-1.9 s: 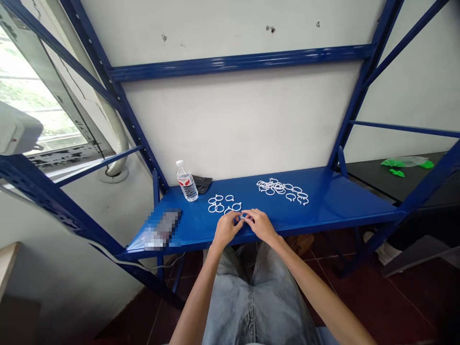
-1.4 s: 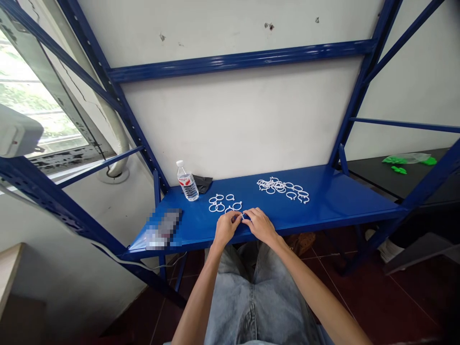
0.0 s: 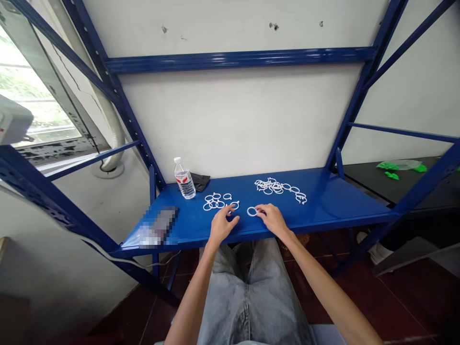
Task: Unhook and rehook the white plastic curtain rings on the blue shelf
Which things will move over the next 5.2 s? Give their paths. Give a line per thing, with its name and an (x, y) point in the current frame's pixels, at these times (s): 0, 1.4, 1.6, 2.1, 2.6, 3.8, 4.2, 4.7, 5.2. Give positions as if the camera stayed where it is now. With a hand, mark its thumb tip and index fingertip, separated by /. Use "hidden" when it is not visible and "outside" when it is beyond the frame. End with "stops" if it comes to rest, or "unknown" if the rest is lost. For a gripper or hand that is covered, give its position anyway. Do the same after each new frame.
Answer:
white plastic curtain ring: (252, 211) (227, 211) (226, 209) (226, 207) (226, 207) hidden hidden hidden hidden
white plastic curtain ring: (301, 199) (301, 199) (301, 199) (289, 200) (244, 221) (225, 210) stops
white plastic curtain ring: (300, 196) (300, 196) (300, 196) (300, 196) (300, 196) (293, 197) (286, 202) (258, 210) (243, 207)
left hand: (237, 216)/(236, 206) (230, 213)/(225, 204) (234, 215)/(232, 217) (232, 215)/(233, 211) (246, 225)/(244, 216) (231, 211)/(221, 199) (237, 216)/(236, 217) stops
right hand: (258, 211)/(253, 209) (262, 206)/(258, 204) (294, 201)/(296, 196) (292, 204)/(290, 201) (250, 223)/(247, 220) (293, 200)/(290, 191) (285, 202)/(283, 202) (256, 211)/(255, 214) (240, 202)/(237, 197)

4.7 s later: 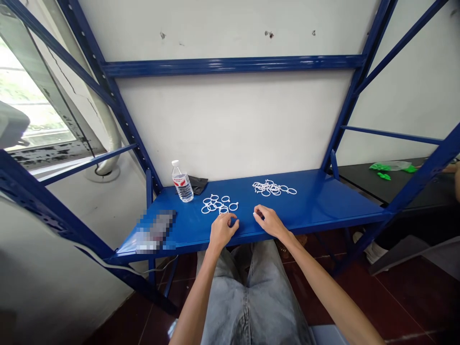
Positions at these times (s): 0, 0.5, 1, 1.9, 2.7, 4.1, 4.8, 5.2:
white plastic curtain ring: (257, 212) (242, 209) stops
white plastic curtain ring: (292, 191) (292, 191) (291, 192) (262, 211) (260, 210) (244, 204) stops
right hand: (255, 213)/(254, 215) (239, 204)/(235, 199) (291, 196)/(288, 193) (256, 210)/(255, 213) (256, 212)/(255, 216) (254, 196)/(252, 198) (247, 202)/(242, 204) (248, 201)/(247, 203)

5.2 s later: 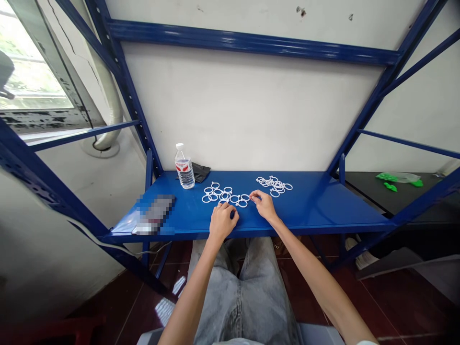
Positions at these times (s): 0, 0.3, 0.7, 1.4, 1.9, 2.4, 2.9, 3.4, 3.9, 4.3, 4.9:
white plastic curtain ring: (275, 193) (275, 193) (273, 190) (272, 195) (242, 210) (240, 216) (246, 218) (246, 216) (244, 215) (243, 214) (239, 212)
left hand: (235, 210)/(236, 213) (235, 211)/(236, 213) (235, 211)/(237, 213) (235, 211)/(236, 213) (238, 210)/(240, 210) (238, 211)/(239, 214) (238, 217)/(243, 212) (246, 221)/(245, 217) (244, 217)/(241, 217) (243, 218)/(241, 217) (239, 215)/(239, 210)
right hand: (252, 196)/(250, 198) (247, 193)/(246, 192) (268, 190)/(268, 185) (273, 197)/(274, 200) (247, 216)/(247, 218) (243, 220)/(238, 211) (247, 213)/(242, 209) (247, 213)/(246, 212) (248, 213)/(245, 209) (247, 213)/(245, 209) (252, 209)/(248, 204)

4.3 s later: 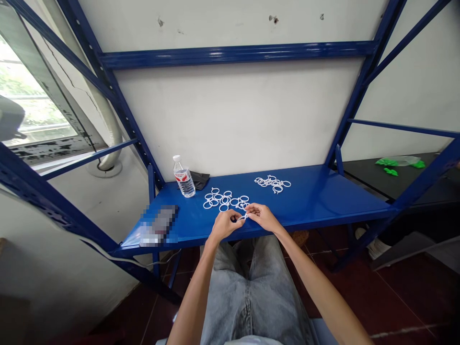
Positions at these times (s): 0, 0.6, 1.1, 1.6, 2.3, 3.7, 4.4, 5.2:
white plastic curtain ring: (242, 216) (238, 214) (226, 210) hidden hidden hidden hidden hidden
white plastic curtain ring: (277, 190) (277, 190) (274, 193) (251, 203) (242, 217) (238, 213) (233, 212) (235, 210)
left hand: (243, 219)/(242, 219) (240, 217)/(240, 212) (228, 211)/(229, 202) (237, 214)/(236, 203) (244, 222)/(242, 214) (237, 216)/(242, 212) (234, 215)/(240, 214) (234, 214)/(239, 214)
right hand: (247, 215)/(244, 210) (252, 210)/(247, 206) (274, 195)/(276, 195) (257, 205)/(253, 202) (246, 214)/(245, 217) (251, 219)/(245, 223) (254, 259)/(246, 262) (277, 188)/(278, 187)

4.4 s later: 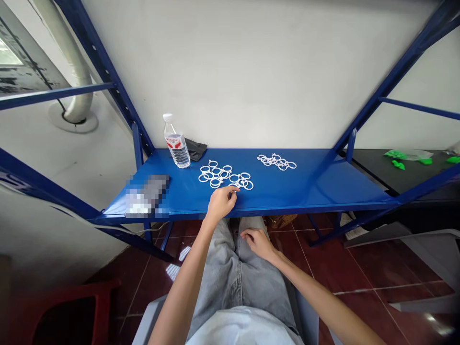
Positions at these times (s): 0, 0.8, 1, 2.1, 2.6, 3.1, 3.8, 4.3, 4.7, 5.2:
white plastic curtain ring: hidden (283, 167) (283, 167) (245, 187) (245, 189) (229, 188) (229, 187) hidden hidden hidden
white plastic curtain ring: hidden hidden hidden (272, 169) (272, 169) (272, 169) (269, 172) (244, 190) (244, 194) (244, 195)
left hand: (234, 192)/(240, 192) (234, 191)/(239, 192) (234, 191)/(239, 192) (239, 191)/(240, 191) (238, 192)/(239, 193) (232, 185)/(231, 186) (229, 186)/(228, 181) (240, 192)/(241, 192) stops
right hand: (248, 235)/(240, 237) (281, 169)/(283, 167) (281, 171)/(280, 173) (249, 187)/(246, 183) (244, 194)/(243, 186) (251, 185)/(251, 173) (266, 173)/(265, 175) (243, 194)/(242, 190) (239, 199)/(239, 192) (239, 203)/(239, 193)

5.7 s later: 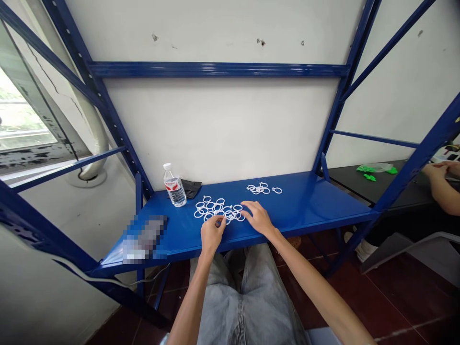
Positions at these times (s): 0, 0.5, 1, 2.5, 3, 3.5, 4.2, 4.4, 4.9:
white plastic curtain ring: hidden hidden (256, 186) (267, 199) (269, 203) (235, 211) (233, 217) (232, 216) hidden
left hand: (224, 218)/(225, 219) (223, 219)/(224, 217) (223, 219)/(224, 218) (255, 209)/(257, 198) (263, 209)/(264, 202) (231, 215)/(232, 217) (228, 221)/(230, 224) (227, 217)/(227, 222) (234, 224)/(235, 226)
right hand: (242, 210)/(240, 204) (256, 193)/(253, 188) (257, 185)/(257, 188) (272, 194)/(270, 199) (273, 204)/(271, 205) (237, 212)/(237, 203) (235, 219)/(234, 214) (237, 215)/(235, 207) (267, 201)/(264, 200)

